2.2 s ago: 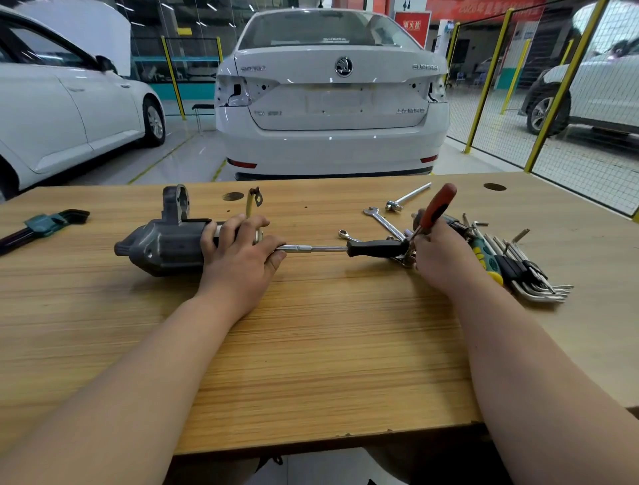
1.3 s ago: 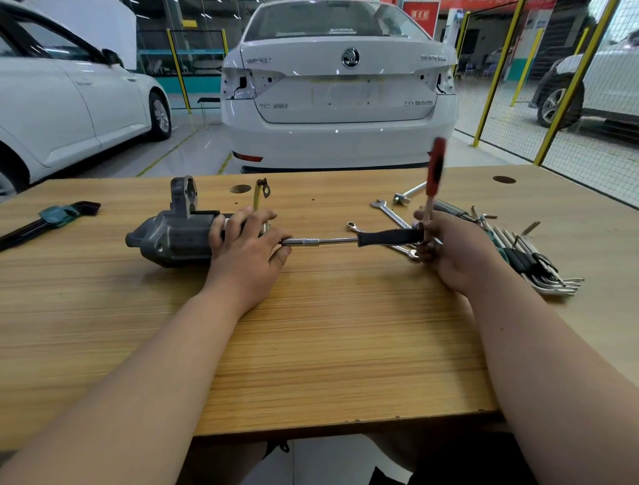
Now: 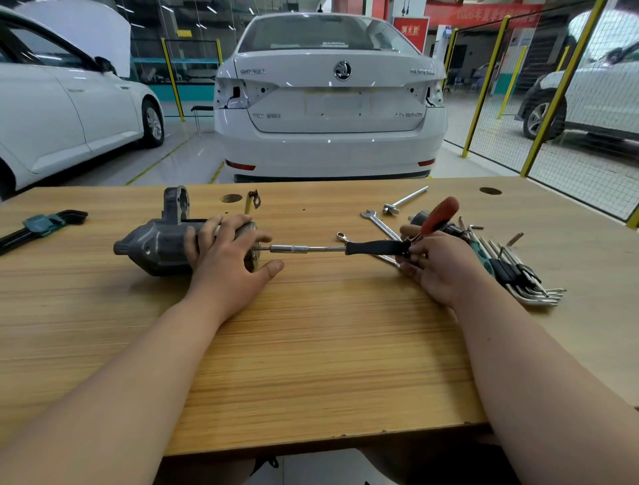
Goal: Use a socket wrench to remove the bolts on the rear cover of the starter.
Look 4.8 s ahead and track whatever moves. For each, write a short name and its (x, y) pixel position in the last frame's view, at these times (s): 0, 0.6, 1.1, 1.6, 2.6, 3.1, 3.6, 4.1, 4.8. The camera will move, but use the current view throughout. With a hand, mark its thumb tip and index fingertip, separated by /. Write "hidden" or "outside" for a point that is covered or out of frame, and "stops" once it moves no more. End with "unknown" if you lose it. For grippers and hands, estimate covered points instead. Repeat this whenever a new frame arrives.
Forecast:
left hand: (282, 261)/(274, 239) (277, 253)/(277, 237) (275, 254)/(273, 246) (274, 255)/(270, 246) (276, 250)/(274, 244) (276, 252)/(270, 244) (276, 253)/(270, 245) (274, 247)/(273, 245) (272, 249)/(271, 246)
right hand: (410, 250)/(395, 229) (401, 232)/(394, 243) (400, 245)/(391, 224) (404, 224)/(397, 244) (415, 217)/(412, 181) (412, 225)/(400, 221) (406, 228)/(395, 224) (409, 246)/(395, 225) (409, 222)/(397, 240)

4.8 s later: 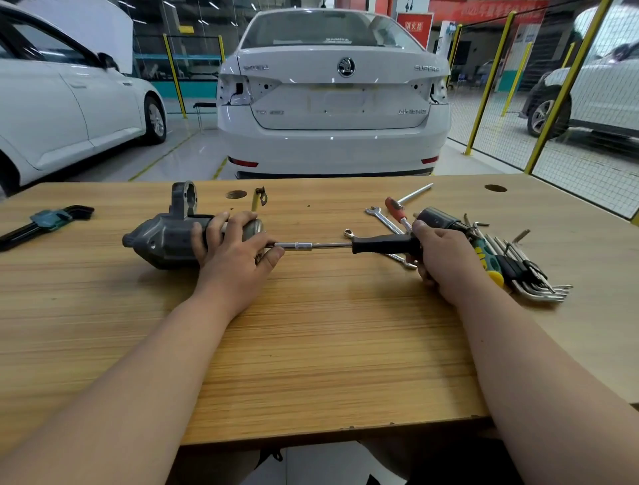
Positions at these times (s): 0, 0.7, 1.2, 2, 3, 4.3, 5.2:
red-handled socket wrench with black extension: (387, 244) (387, 229) (388, 244) (386, 238) (387, 242) stops
left hand: (279, 244)/(277, 241) (280, 245)/(279, 239) (279, 246)/(276, 238) (285, 250)/(278, 238) (287, 252)/(280, 232) (280, 241)/(276, 248) (290, 261)/(268, 255)
right hand: (416, 217)/(403, 236) (417, 229)/(404, 208) (423, 212)/(407, 230) (397, 232)/(397, 226) (392, 243)/(393, 222) (401, 215)/(396, 240) (410, 206)/(393, 229)

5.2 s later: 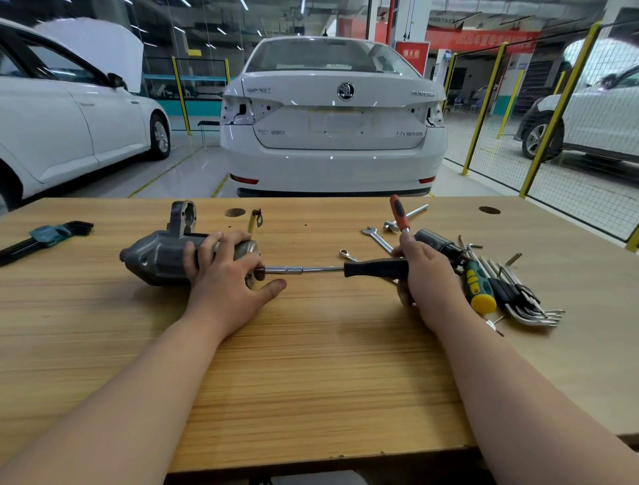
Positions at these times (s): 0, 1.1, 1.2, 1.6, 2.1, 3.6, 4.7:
left hand: (285, 282)/(263, 275) (281, 267)/(263, 270) (279, 270)/(264, 270) (279, 270)/(265, 268) (280, 271)/(265, 266) (286, 277)/(266, 265) (280, 279)/(269, 241)
right hand: (403, 229)/(387, 251) (397, 240)/(389, 259) (394, 243)/(387, 254) (388, 262)/(386, 256) (388, 243)/(384, 259) (397, 237)/(383, 251) (386, 248)/(382, 252)

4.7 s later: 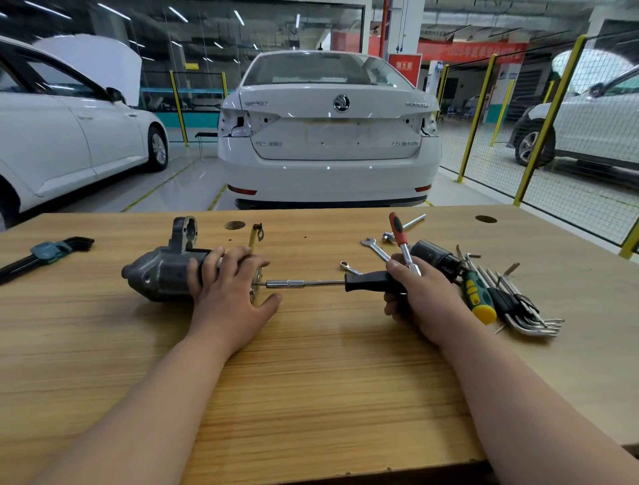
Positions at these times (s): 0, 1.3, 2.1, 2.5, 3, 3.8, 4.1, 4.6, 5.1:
left hand: (282, 292)/(270, 255) (274, 285)/(259, 238) (277, 303)/(257, 249) (282, 295)/(258, 250) (282, 291)/(279, 286) (282, 291)/(279, 269) (280, 284)/(282, 276) stops
right hand: (386, 260)/(383, 264) (393, 262)/(389, 259) (397, 272)/(387, 259) (397, 257)/(389, 271) (395, 271)/(387, 260) (407, 271)/(394, 255) (413, 284)/(404, 267) (415, 287)/(399, 268) (407, 270)/(398, 270)

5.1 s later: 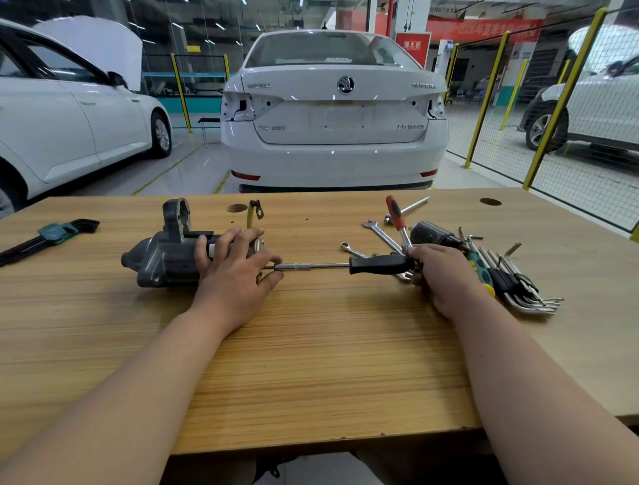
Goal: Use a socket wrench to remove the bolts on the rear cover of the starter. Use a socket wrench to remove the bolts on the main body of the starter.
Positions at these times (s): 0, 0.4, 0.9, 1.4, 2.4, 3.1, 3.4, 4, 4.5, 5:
grey metal starter motor: (190, 258) (190, 257) (191, 258) (190, 258) (190, 259) (189, 259) (188, 263) (182, 272) (185, 267) (187, 264)
left hand: (282, 268)/(282, 260) (282, 267)/(281, 260) (279, 269)/(279, 264) (280, 264)/(281, 259) (283, 267)/(282, 261) (282, 268)/(283, 263) (283, 275)/(278, 267) (281, 266)/(239, 225) (244, 223)/(243, 239) (249, 227)/(264, 220)
right hand: (407, 250)/(398, 250) (408, 264)/(396, 247) (408, 237)/(403, 254) (413, 254)/(402, 240) (412, 252)/(398, 238) (404, 240)/(399, 258) (397, 246)/(392, 255) (403, 241)/(402, 251) (392, 239)/(391, 251) (385, 242)/(384, 253)

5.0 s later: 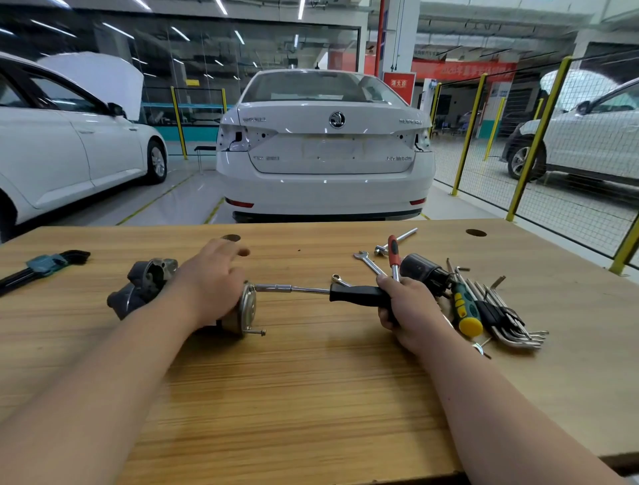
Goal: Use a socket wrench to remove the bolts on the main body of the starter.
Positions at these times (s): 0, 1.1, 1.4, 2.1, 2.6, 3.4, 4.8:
red-handled socket wrench with black extension: (363, 295) (363, 289) (360, 286) (359, 283) (362, 281) (373, 296) (374, 304)
left hand: (241, 261)/(256, 255) (256, 292)/(249, 285) (256, 290)/(250, 284) (256, 289)/(250, 282) (257, 288)/(252, 277) (270, 260)/(252, 249) (288, 293)/(267, 266)
right hand: (374, 275)/(374, 286) (369, 277)/(369, 285) (365, 271)/(359, 279) (372, 256)/(364, 258) (378, 279)/(366, 269) (390, 282)/(386, 275) (391, 275)/(387, 290)

